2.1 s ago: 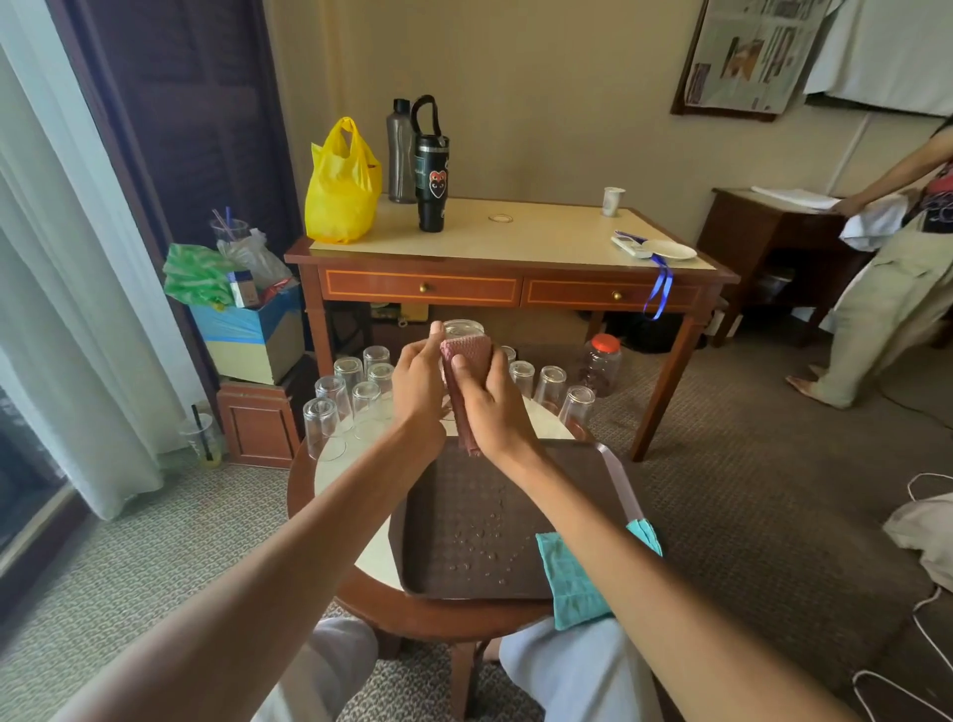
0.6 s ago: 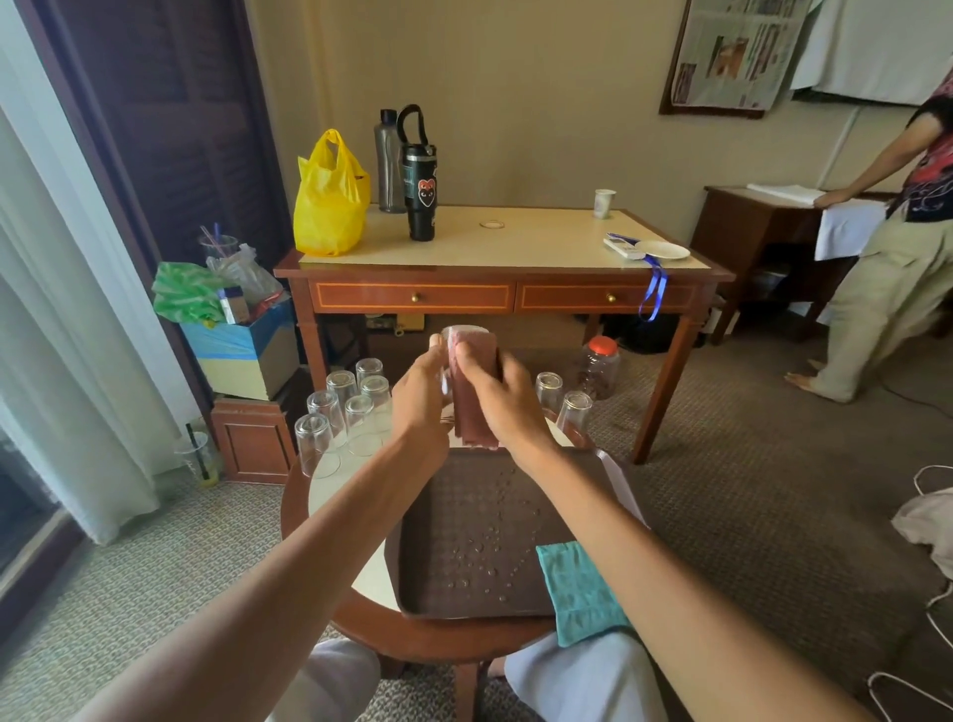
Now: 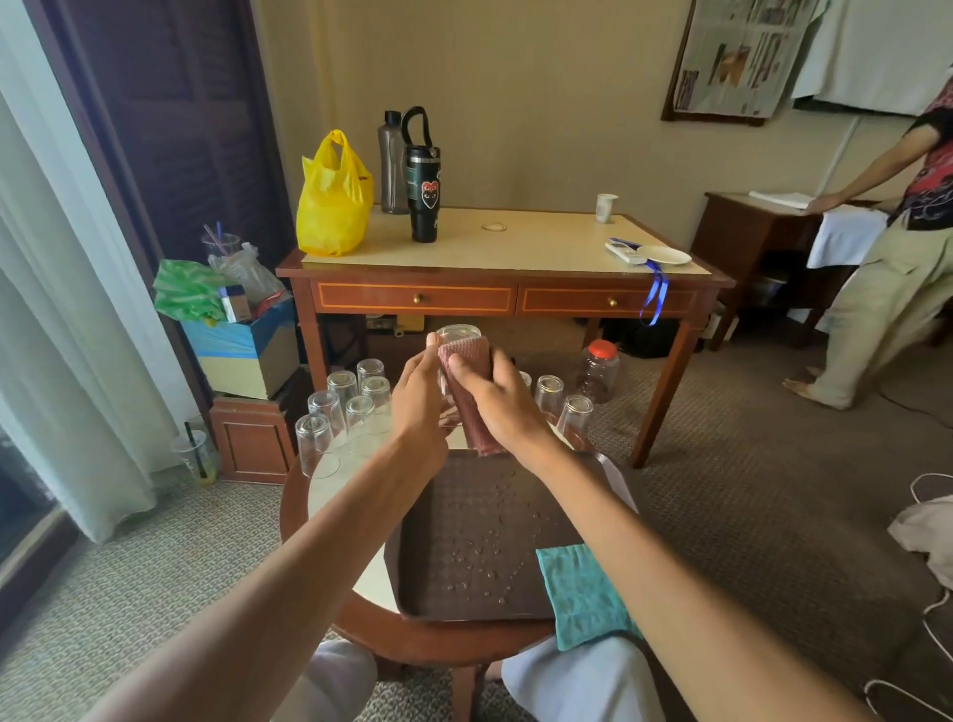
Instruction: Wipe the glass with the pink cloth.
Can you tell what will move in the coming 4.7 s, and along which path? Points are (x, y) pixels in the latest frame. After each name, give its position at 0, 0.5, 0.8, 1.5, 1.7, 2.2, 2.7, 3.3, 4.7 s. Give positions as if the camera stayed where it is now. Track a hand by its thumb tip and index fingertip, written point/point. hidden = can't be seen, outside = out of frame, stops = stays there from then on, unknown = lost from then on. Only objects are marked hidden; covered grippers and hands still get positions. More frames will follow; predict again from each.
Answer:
pink cloth: (471, 390) (466, 416) (478, 375) (486, 378) (473, 418) (485, 389) (469, 375) (450, 371) (453, 461)
clear drinking glass: (459, 363) (461, 362) (464, 357) (471, 363) (466, 353) (471, 365) (454, 358) (437, 353) (432, 355)
left hand: (439, 338)/(453, 349) (438, 331)/(450, 346) (445, 329)/(470, 337) (452, 335)/(479, 353) (461, 328)/(473, 349) (460, 339)/(482, 358) (438, 343)/(461, 351) (422, 335)/(449, 348) (425, 312)/(442, 356)
right hand: (449, 353)/(454, 354) (457, 358)/(444, 366) (482, 309)/(457, 341) (500, 302)/(465, 336) (495, 334)/(446, 386) (509, 311)/(466, 359) (472, 310)/(455, 342) (449, 309)/(440, 337) (479, 379)/(429, 415)

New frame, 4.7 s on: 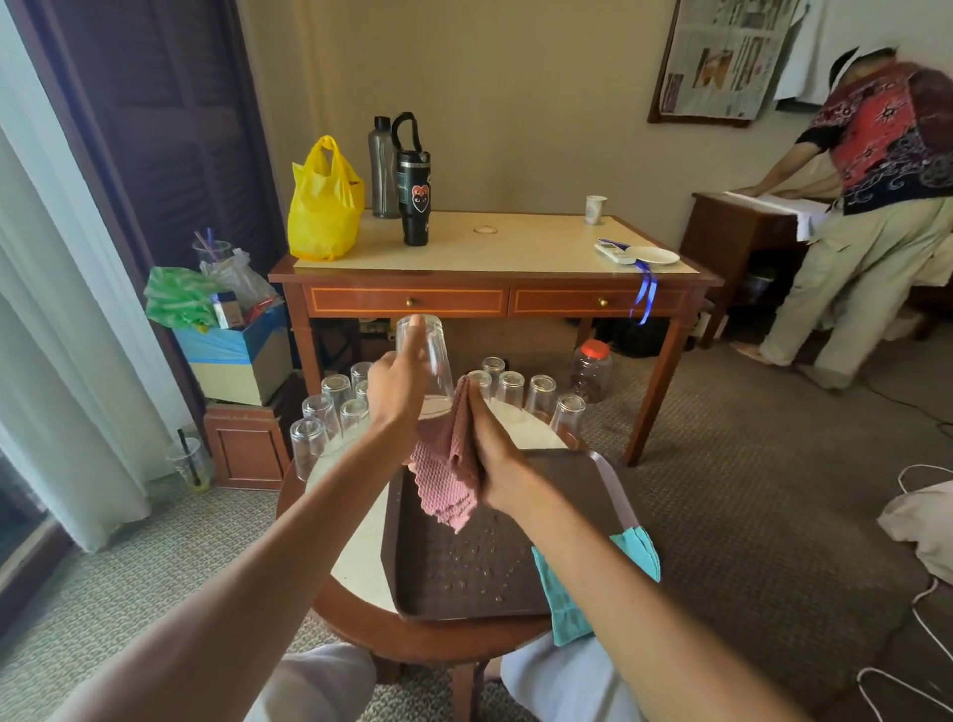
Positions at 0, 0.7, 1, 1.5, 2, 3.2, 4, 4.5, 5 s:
pink cloth: (447, 462) (498, 467) (491, 452) (526, 473) (521, 463) (481, 449) (448, 472) (452, 491) (432, 510)
clear drinking glass: (424, 357) (451, 445) (457, 426) (488, 421) (479, 425) (449, 412) (403, 419) (344, 480) (344, 515)
left hand: (417, 315)/(434, 358) (491, 425)/(477, 434) (468, 399)/(464, 422) (511, 412)/(496, 399) (485, 383)/(468, 389) (435, 369)/(444, 383) (415, 390)/(403, 388) (361, 444)/(340, 431) (372, 505)/(345, 489)
right hand: (472, 381)/(423, 417) (518, 397)/(479, 431) (500, 389)/(478, 411) (490, 408)/(474, 453) (485, 412)/(477, 455) (499, 380)/(471, 428) (441, 402)/(426, 439) (432, 422)/(429, 448) (431, 464)/(413, 499)

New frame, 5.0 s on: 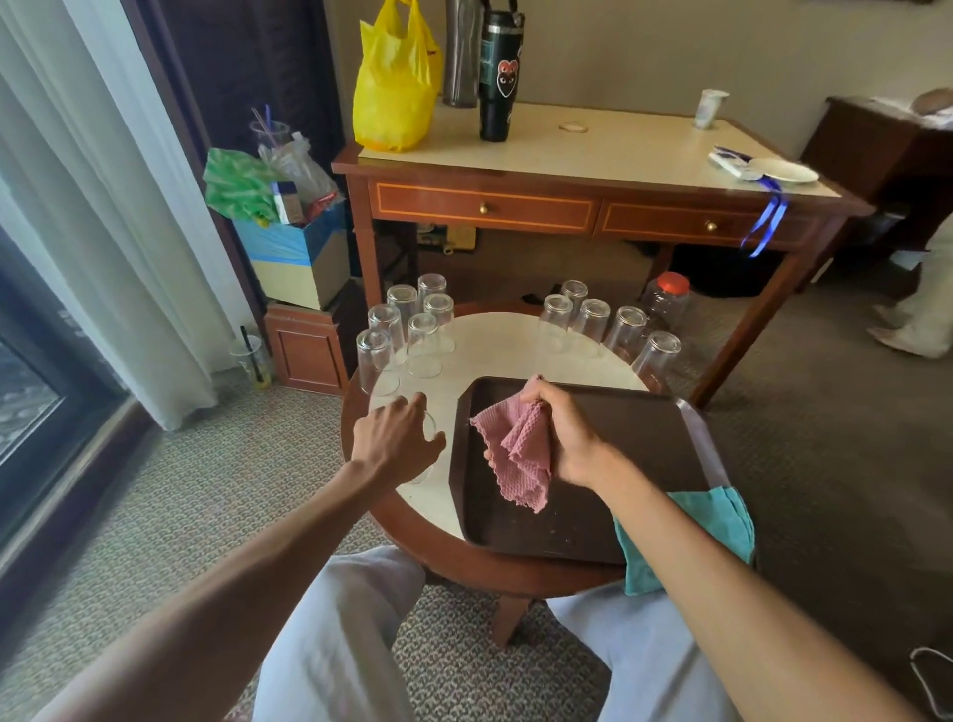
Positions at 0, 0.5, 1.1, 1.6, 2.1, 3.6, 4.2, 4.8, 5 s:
pink cloth: (517, 445) (517, 455) (517, 417) (513, 402) (509, 441) (549, 432) (542, 419) (531, 392) (548, 404)
clear drinking glass: (415, 435) (416, 453) (416, 453) (416, 453) (416, 453) (508, 413) (550, 413) (544, 385) (558, 390)
left hand: (446, 428)/(417, 408) (494, 406)/(495, 417) (487, 370)/(485, 352) (475, 386)/(485, 375) (485, 402)/(492, 372) (508, 445)/(517, 376) (533, 369)/(540, 386) (510, 342)/(520, 355) (520, 325)/(537, 349)
right hand: (518, 395)/(496, 430) (514, 398)/(478, 425) (541, 407)/(564, 370) (524, 403)/(534, 399) (493, 437)/(486, 426) (527, 420)/(515, 422) (550, 409)/(553, 423) (524, 380)/(541, 365) (540, 383)/(531, 433)

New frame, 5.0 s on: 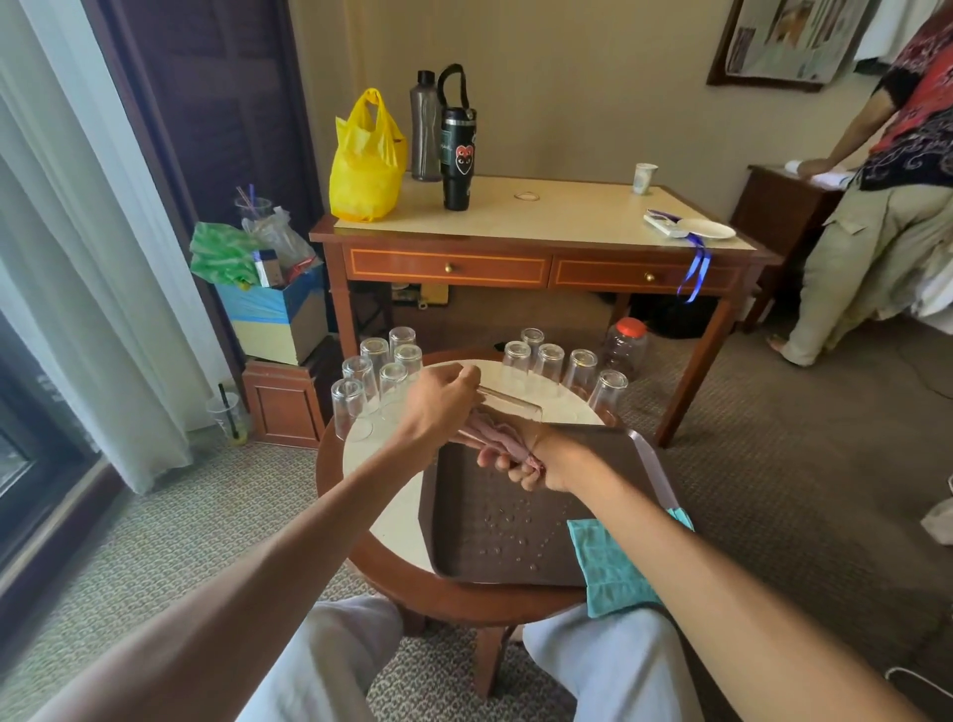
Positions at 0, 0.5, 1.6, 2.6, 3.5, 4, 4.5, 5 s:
pink cloth: (499, 436) (491, 428) (486, 454) (481, 419) (462, 409) (479, 421) (474, 405) (488, 412)
clear drinking glass: (497, 418) (488, 429) (483, 433) (479, 401) (468, 398) (482, 397) (471, 414) (490, 391)
left hand: (467, 367)/(483, 387) (484, 390)/(491, 405) (473, 379)/(471, 405) (462, 348)/(468, 376) (459, 337)/(464, 364) (472, 343)/(464, 366) (466, 370)/(472, 389) (471, 333)/(477, 367)
right hand: (491, 418)/(485, 463) (531, 406)/(526, 426) (474, 436)/(465, 481) (483, 403)/(489, 432) (468, 389)/(472, 409) (471, 382)/(455, 430) (489, 390)/(504, 398) (476, 385)/(476, 421)

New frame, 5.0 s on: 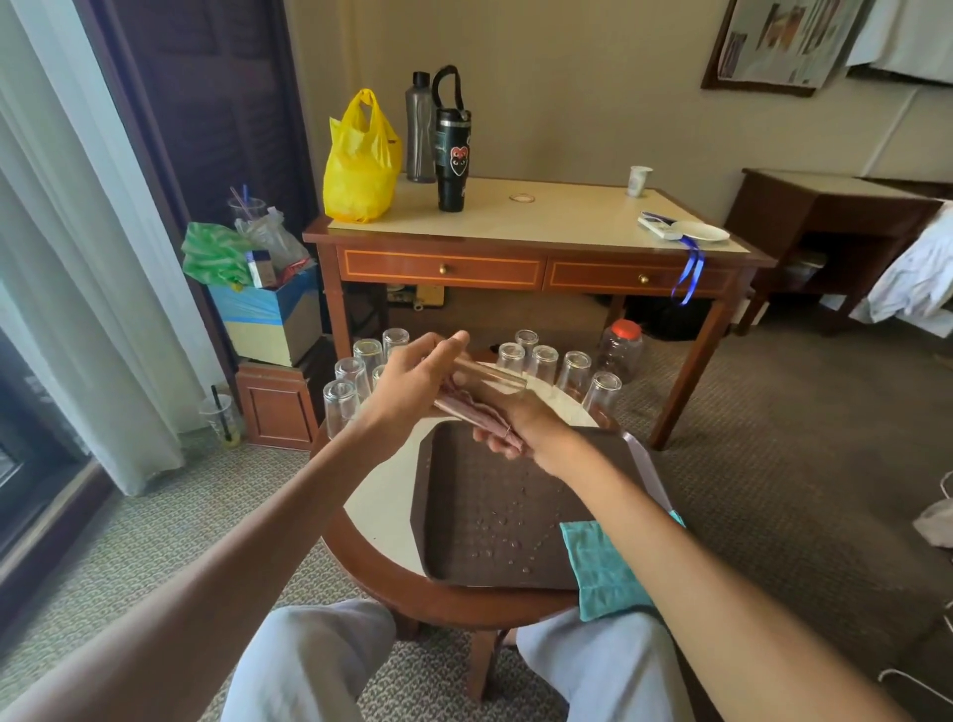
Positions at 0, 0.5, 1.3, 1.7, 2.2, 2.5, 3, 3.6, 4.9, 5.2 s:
pink cloth: (479, 412) (472, 414) (479, 428) (467, 409) (473, 406) (468, 400) (468, 391) (470, 410) (487, 412) (486, 416)
clear drinking glass: (479, 392) (477, 406) (483, 407) (464, 415) (475, 397) (463, 408) (464, 403) (458, 383) (378, 384) (389, 420)
left hand: (462, 333)/(468, 367) (457, 355)/(463, 377) (469, 363)/(469, 380) (465, 378)/(468, 385) (459, 354)/(467, 364) (446, 361)/(455, 378) (458, 351)/(466, 370) (450, 338)/(447, 347) (409, 404)/(388, 366) (410, 408)/(385, 377)
right hand: (467, 386)/(467, 422) (478, 416)/(486, 402) (473, 405)/(476, 454) (491, 397)/(510, 407) (480, 379)/(492, 409) (476, 381)/(498, 399) (474, 372)/(506, 391) (474, 399)/(446, 442) (491, 402)/(486, 401) (489, 382)/(477, 391)

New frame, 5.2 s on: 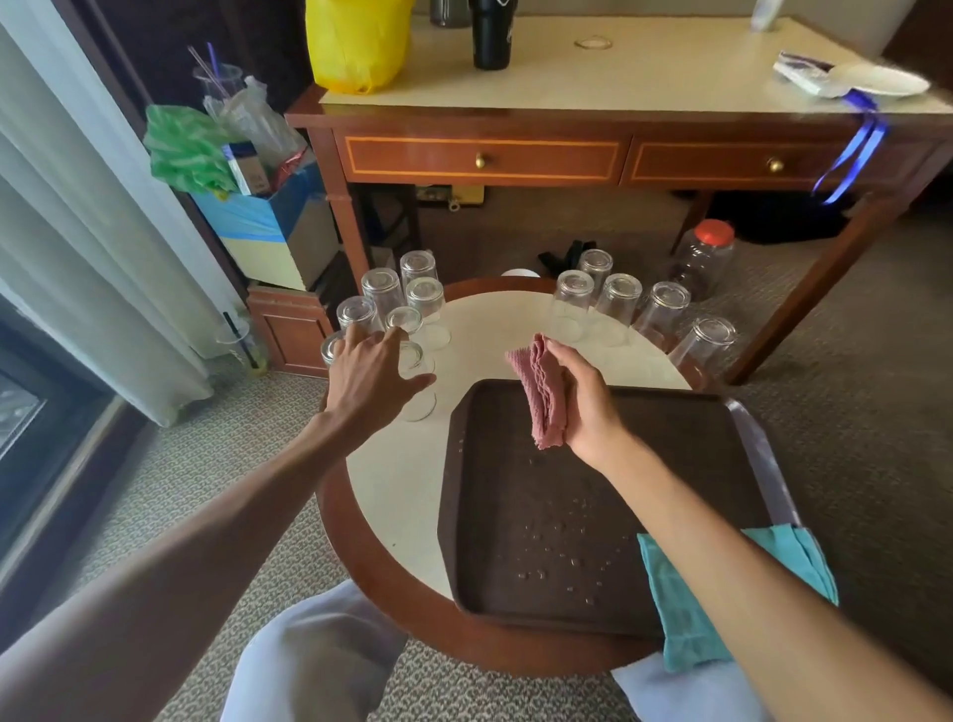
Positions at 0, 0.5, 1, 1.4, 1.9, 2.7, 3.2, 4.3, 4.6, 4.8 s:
pink cloth: (541, 392) (549, 404) (645, 293) (666, 282) (699, 308) (679, 391) (676, 391) (638, 386) (640, 378) (641, 373)
clear drinking glass: (572, 302) (572, 302) (572, 302) (571, 302) (580, 338) (556, 376) (632, 377) (618, 379) stops
left hand: (435, 376)/(401, 330) (426, 382)/(395, 326) (554, 299)/(536, 279) (589, 313)/(558, 283) (595, 335)/(579, 301) (596, 356)/(570, 336) (654, 360)/(614, 304) (650, 343)/(622, 344) (653, 336)/(611, 352) (637, 336)/(605, 327)
right hand: (546, 344)/(528, 353) (537, 367)/(524, 387) (679, 260)/(634, 265) (675, 254)/(654, 262) (725, 266)/(698, 289) (712, 331)/(675, 336) (734, 295)/(654, 334) (682, 307)/(614, 321) (686, 306)/(620, 319) (688, 295)/(602, 315)

